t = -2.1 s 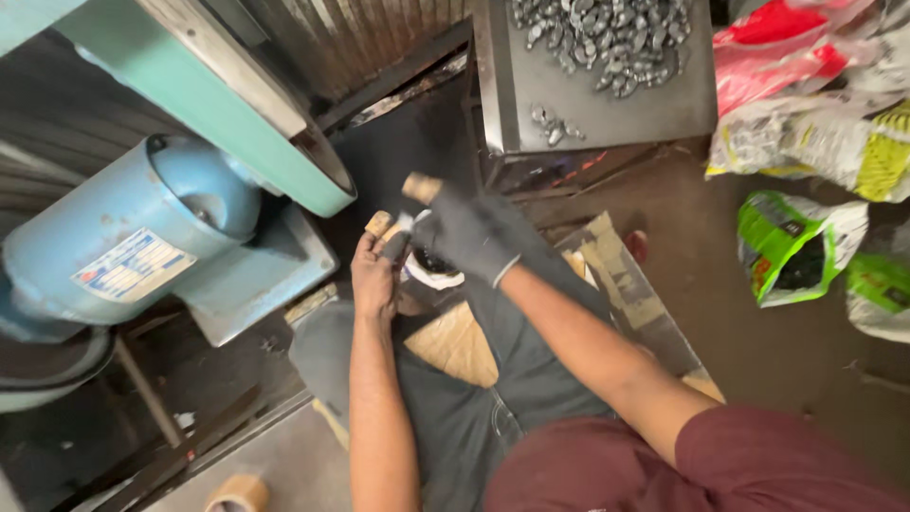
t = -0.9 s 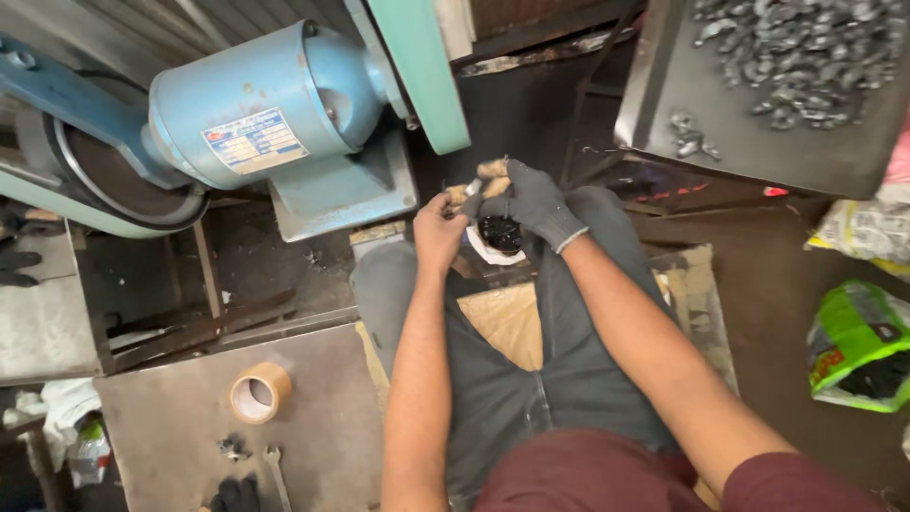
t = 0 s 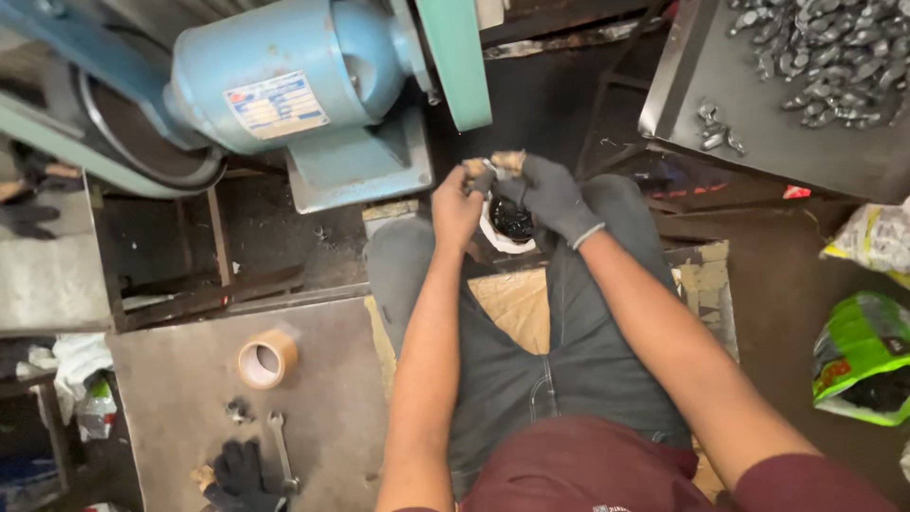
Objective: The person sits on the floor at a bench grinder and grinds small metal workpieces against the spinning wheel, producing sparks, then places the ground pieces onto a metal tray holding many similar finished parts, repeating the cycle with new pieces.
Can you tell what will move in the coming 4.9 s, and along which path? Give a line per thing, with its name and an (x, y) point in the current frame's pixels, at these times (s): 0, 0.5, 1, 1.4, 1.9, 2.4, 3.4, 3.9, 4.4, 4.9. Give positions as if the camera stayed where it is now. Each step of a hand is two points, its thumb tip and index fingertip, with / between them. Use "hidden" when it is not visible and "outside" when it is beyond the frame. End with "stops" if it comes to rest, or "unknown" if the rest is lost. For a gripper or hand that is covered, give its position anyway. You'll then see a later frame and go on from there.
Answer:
small metal workpiece: (489, 166) (478, 149) (492, 151) (491, 164) (493, 139) hidden hidden hidden hidden hidden
left hand: (480, 172)/(474, 161) (461, 183)/(457, 165) (467, 176)/(471, 157) (474, 182)/(482, 175) (460, 175)/(478, 156) (504, 222)/(504, 199) (470, 178)/(474, 171) (471, 188)/(468, 167) (474, 176)/(478, 169) (474, 184)/(476, 162)
right hand: (500, 178)/(500, 158) (485, 163)/(486, 154) (493, 161)/(497, 142) (504, 164)/(508, 154) (506, 122)/(502, 117) (705, 97)/(715, 84) (481, 178)/(484, 181) (484, 187)/(492, 178) (504, 154)/(500, 154) (500, 173)/(501, 154)

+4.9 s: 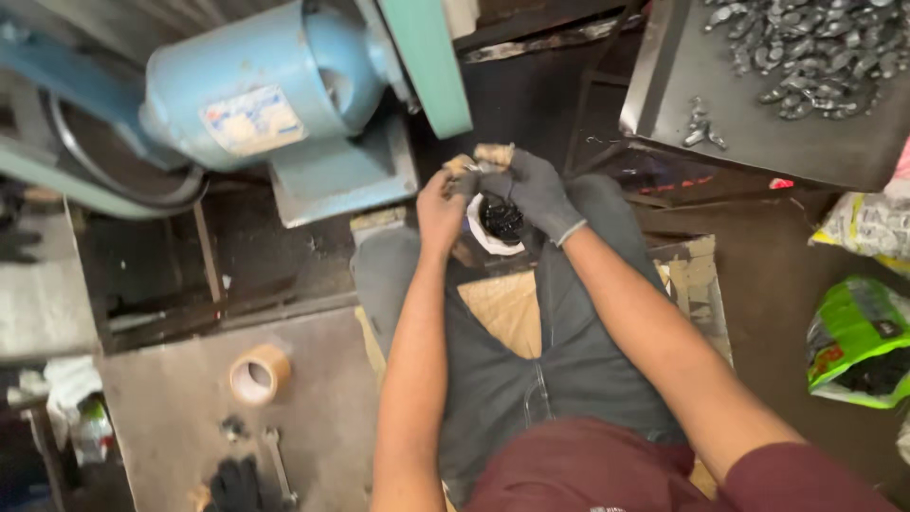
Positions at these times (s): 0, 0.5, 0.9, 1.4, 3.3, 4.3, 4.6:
small metal workpiece: (698, 111) (698, 111) (698, 111) (698, 111) hidden (476, 180) (474, 150)
left hand: (460, 190)/(461, 167) (462, 199)/(457, 187) (452, 197)/(453, 181) (457, 187)/(456, 169) unknown
right hand: (485, 178)/(485, 159) (482, 196)/(484, 195) (475, 180)/(476, 181) (475, 168)/(476, 157) (518, 197)/(526, 187) (471, 189)/(478, 193) (464, 158)/(468, 166)

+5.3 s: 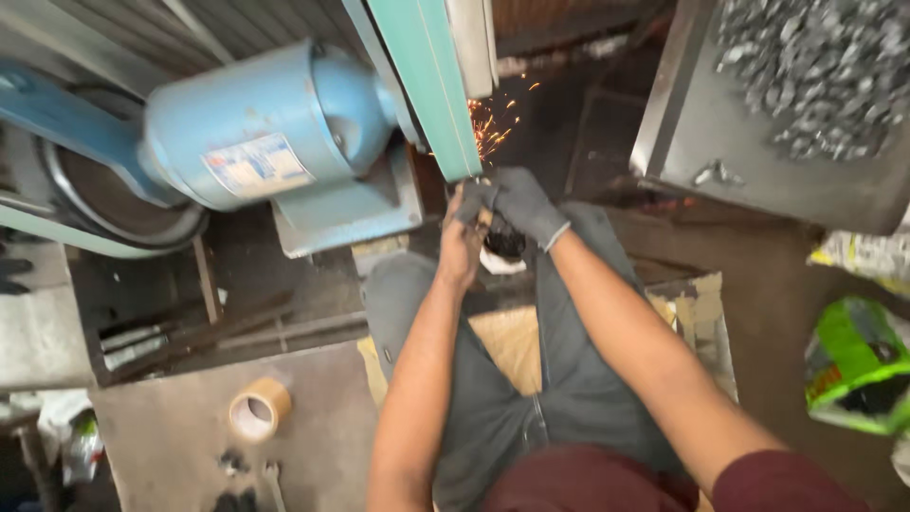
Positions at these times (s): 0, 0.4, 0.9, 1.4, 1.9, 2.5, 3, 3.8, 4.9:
small metal workpiece: (479, 181) (496, 210) (476, 200) (483, 169) (482, 208) (464, 187) (491, 205) hidden hidden
small metal workpiece: (729, 175) (729, 175) (729, 175) (729, 175) (729, 175) (729, 175) (729, 175) (729, 175) (483, 208)
left hand: (461, 213)/(468, 192) (474, 214)/(475, 213) (464, 210)/(471, 216) (449, 204)/(473, 185) (461, 224)/(461, 204) (448, 214)/(441, 207) (464, 204)/(470, 199) (483, 233)/(485, 217) (456, 217)/(458, 193)
right hand: (471, 190)/(475, 193) (499, 219)/(490, 195) (490, 206)/(483, 191) (496, 167)/(489, 162) (492, 224)/(489, 216) (470, 201)/(471, 199) (491, 207)/(494, 187) (636, 158)/(639, 146) (481, 223)/(484, 226)

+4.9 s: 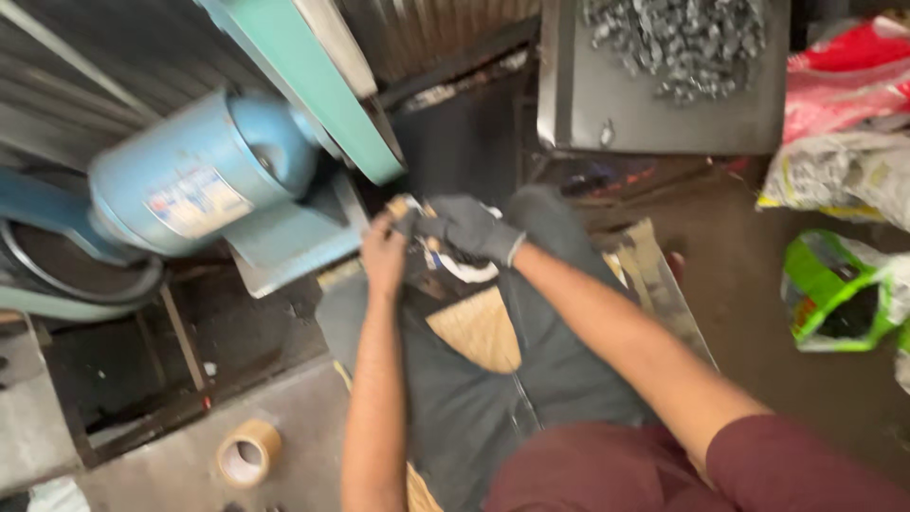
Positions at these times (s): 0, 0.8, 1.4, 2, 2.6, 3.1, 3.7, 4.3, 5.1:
small metal workpiece: (415, 206) (433, 210) (412, 175) (412, 194) (416, 193) (415, 175) hidden hidden hidden
small metal workpiece: (607, 134) (607, 134) (607, 134) (607, 134) (607, 134) (607, 134) (517, 178) (429, 221) (408, 216)
left hand: (405, 229)/(403, 207) (426, 219)/(426, 224) (395, 220)/(409, 198) (405, 230)/(400, 216) (408, 210)/(406, 205) (392, 219)/(411, 195) (457, 246)/(456, 228) (426, 230)/(409, 201) (406, 249)/(389, 213)
right hand: (422, 224)/(427, 228) (437, 218)/(429, 202) (429, 174)/(424, 173) (421, 212)/(422, 206) (420, 200)/(418, 184) (419, 164)/(418, 168) (593, 125)/(604, 107) (449, 240)/(430, 222) (422, 246)/(433, 242)

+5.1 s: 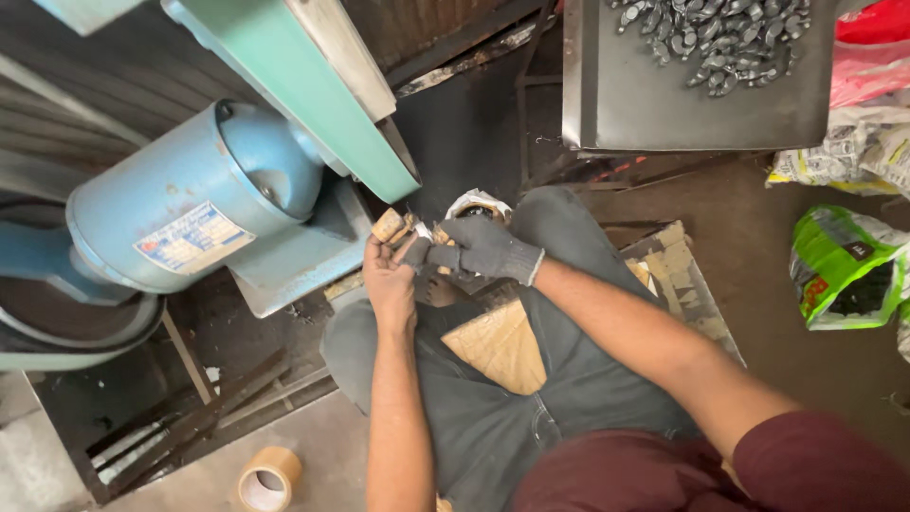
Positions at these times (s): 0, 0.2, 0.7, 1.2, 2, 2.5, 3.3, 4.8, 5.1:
small metal workpiece: (422, 230) (424, 219) (430, 219) (416, 204) (427, 188) (440, 219) (429, 212) hidden hidden
small metal workpiece: hidden hidden hidden hidden hidden hidden hidden (525, 183) (452, 241)
left hand: (416, 258)/(396, 219) (420, 244)/(423, 227) (425, 235)/(431, 215) (420, 232)/(417, 211) (405, 230)/(421, 206) (426, 236)/(419, 216) (416, 222)/(418, 213) (466, 255)/(462, 228) (448, 236)/(435, 218)
right hand: (434, 255)/(445, 249) (432, 239)/(446, 244) (435, 233)/(442, 231) (430, 216)/(430, 211) (436, 172)/(430, 176) (447, 235)/(449, 226) (434, 218)/(433, 196) (536, 162)/(535, 148) (468, 255)/(458, 254)

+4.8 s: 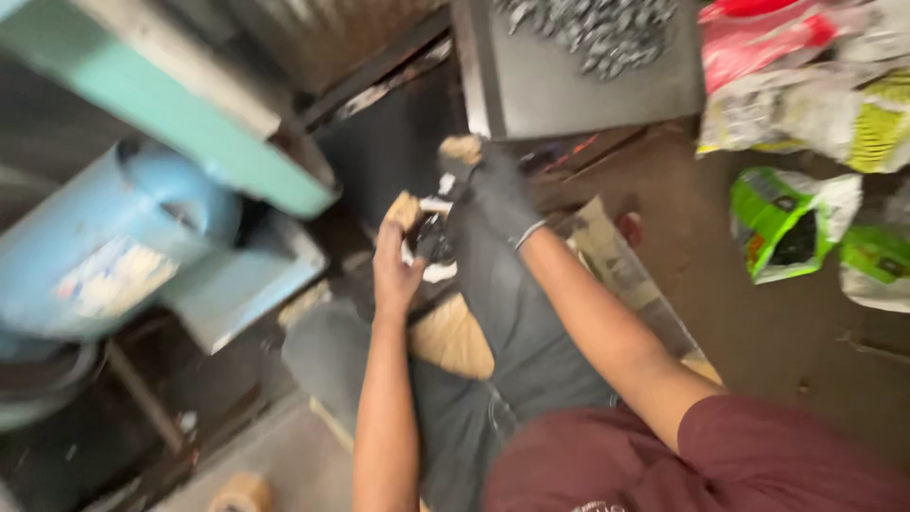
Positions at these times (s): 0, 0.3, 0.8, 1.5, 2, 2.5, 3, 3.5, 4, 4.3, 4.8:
small metal workpiece: (446, 182) (386, 248) (358, 227) (382, 226) (355, 198) (367, 210) (361, 208) (359, 218) (357, 212) (369, 221) (348, 201)
left hand: (408, 261)/(398, 235) (386, 244)/(370, 229) (361, 249)/(355, 237) (374, 239)/(377, 239) (344, 247)/(353, 223) (368, 243)/(369, 221) (359, 240)/(361, 220) (354, 242)/(342, 231) (352, 242)/(343, 226) (365, 237)/(368, 226) (347, 246)/(357, 225)
right hand: (452, 161)/(450, 148) (400, 258)/(391, 259) (361, 239)/(372, 242) (382, 239)/(369, 218) (357, 186)/(351, 183) (377, 199)/(371, 196) (372, 207)/(365, 198) (367, 232)/(374, 228) (358, 224)/(354, 212) (373, 219)/(371, 203) (354, 185)/(347, 184)

